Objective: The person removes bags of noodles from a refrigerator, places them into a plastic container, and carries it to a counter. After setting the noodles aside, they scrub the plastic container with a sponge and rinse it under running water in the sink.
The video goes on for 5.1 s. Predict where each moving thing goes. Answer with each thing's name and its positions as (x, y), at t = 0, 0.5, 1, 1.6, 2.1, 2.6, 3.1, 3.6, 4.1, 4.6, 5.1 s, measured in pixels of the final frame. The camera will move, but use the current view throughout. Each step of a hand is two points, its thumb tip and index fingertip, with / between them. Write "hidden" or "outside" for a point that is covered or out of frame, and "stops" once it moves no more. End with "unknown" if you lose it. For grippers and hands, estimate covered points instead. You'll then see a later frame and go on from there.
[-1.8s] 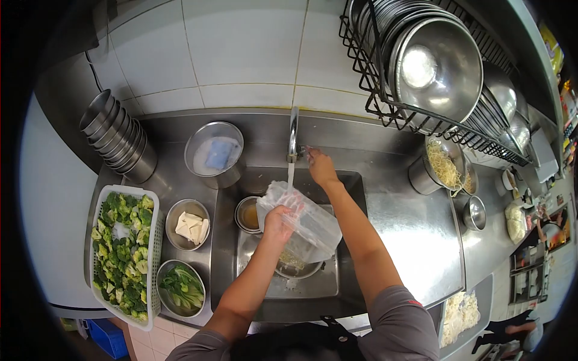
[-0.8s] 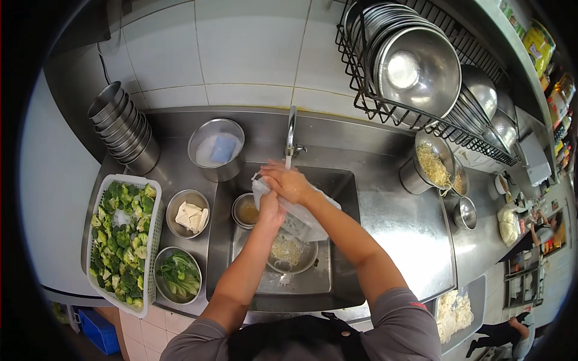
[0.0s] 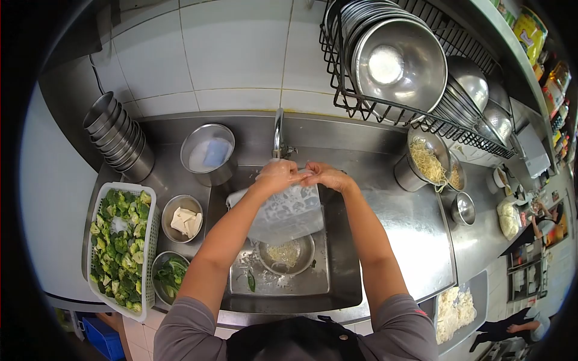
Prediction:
clear plastic container: (280, 209) (300, 196) (300, 209) (274, 213) (282, 210) (294, 190) (292, 194) (292, 221) (314, 209) (293, 200) (301, 190)
left hand: (306, 175)/(292, 172) (273, 165)/(265, 161) (281, 176)/(277, 167) (274, 178)/(274, 166) (286, 184)/(289, 181) (285, 182)/(288, 178) (274, 180)/(275, 180) (284, 175)/(279, 177) (274, 192)/(278, 196) (283, 180)/(282, 182) (256, 202)/(260, 200)
right hand: (304, 184)/(300, 176) (329, 179)/(341, 184) (305, 202)/(299, 198) (277, 195)/(272, 194) (290, 184)/(281, 181) (295, 175)/(290, 167) (292, 200)/(283, 185) (307, 227)/(287, 218) (348, 219)/(327, 203) (293, 187)/(294, 178) (302, 174)/(303, 164)

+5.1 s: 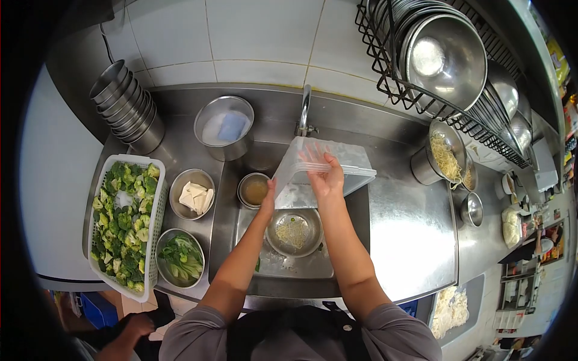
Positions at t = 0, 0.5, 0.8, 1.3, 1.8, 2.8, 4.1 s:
clear plastic container: (321, 171) (301, 201) (299, 209) (303, 205) (298, 193) (310, 193) (303, 218)
left hand: (272, 181)/(275, 179) (241, 188)/(249, 186) (260, 173)/(264, 174) (294, 169)/(294, 166) (282, 161)/(281, 159) (303, 147)/(289, 141) (252, 211)/(255, 209)
right hand: (325, 156)/(326, 146) (341, 228)/(333, 221) (337, 252)/(335, 249) (305, 137)/(296, 142) (281, 140)/(279, 150) (312, 179)/(319, 183) (277, 163)/(278, 171)

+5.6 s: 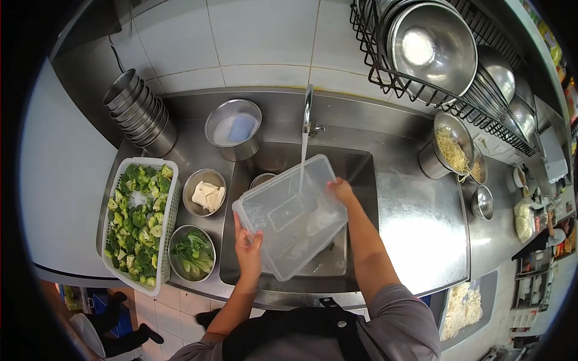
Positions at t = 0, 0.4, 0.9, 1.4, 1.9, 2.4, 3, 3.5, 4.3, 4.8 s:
clear plastic container: (291, 217) (310, 199) (343, 195) (337, 199) (324, 201) (354, 187) (314, 180) (284, 189) (291, 178) (295, 181)
left hand: (262, 231)/(255, 237) (275, 231)/(276, 226) (301, 202)/(304, 202) (307, 204)/(309, 207) (278, 205)/(278, 207) (312, 178)/(308, 178) (265, 178)/(265, 177) (258, 209)/(249, 218) (253, 200)/(250, 204) (255, 199)/(251, 205)
right hand: (326, 182)/(330, 184) (338, 163)/(342, 157) (350, 179)/(354, 155) (342, 148)/(348, 132) (360, 166)/(364, 152) (387, 198)/(401, 186) (372, 185)/(377, 174) (309, 154)/(304, 156) (285, 204)/(284, 203) (316, 215)/(307, 203)

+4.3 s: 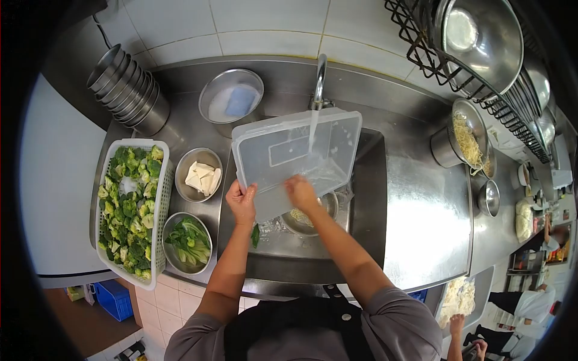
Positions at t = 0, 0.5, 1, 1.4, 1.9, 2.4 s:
clear plastic container: (296, 161) (300, 164) (330, 167) (332, 191) (316, 185) (283, 185)
left hand: (253, 185)/(249, 190) (255, 184)/(250, 190) (276, 186)/(273, 180) (283, 198)/(286, 196) (261, 187)/(261, 180) (256, 204)/(245, 210)
right hand: (288, 186)/(286, 185) (321, 199)/(312, 185) (387, 216)/(391, 221) (362, 228)/(372, 219) (376, 200)/(375, 187) (332, 197)/(324, 195)

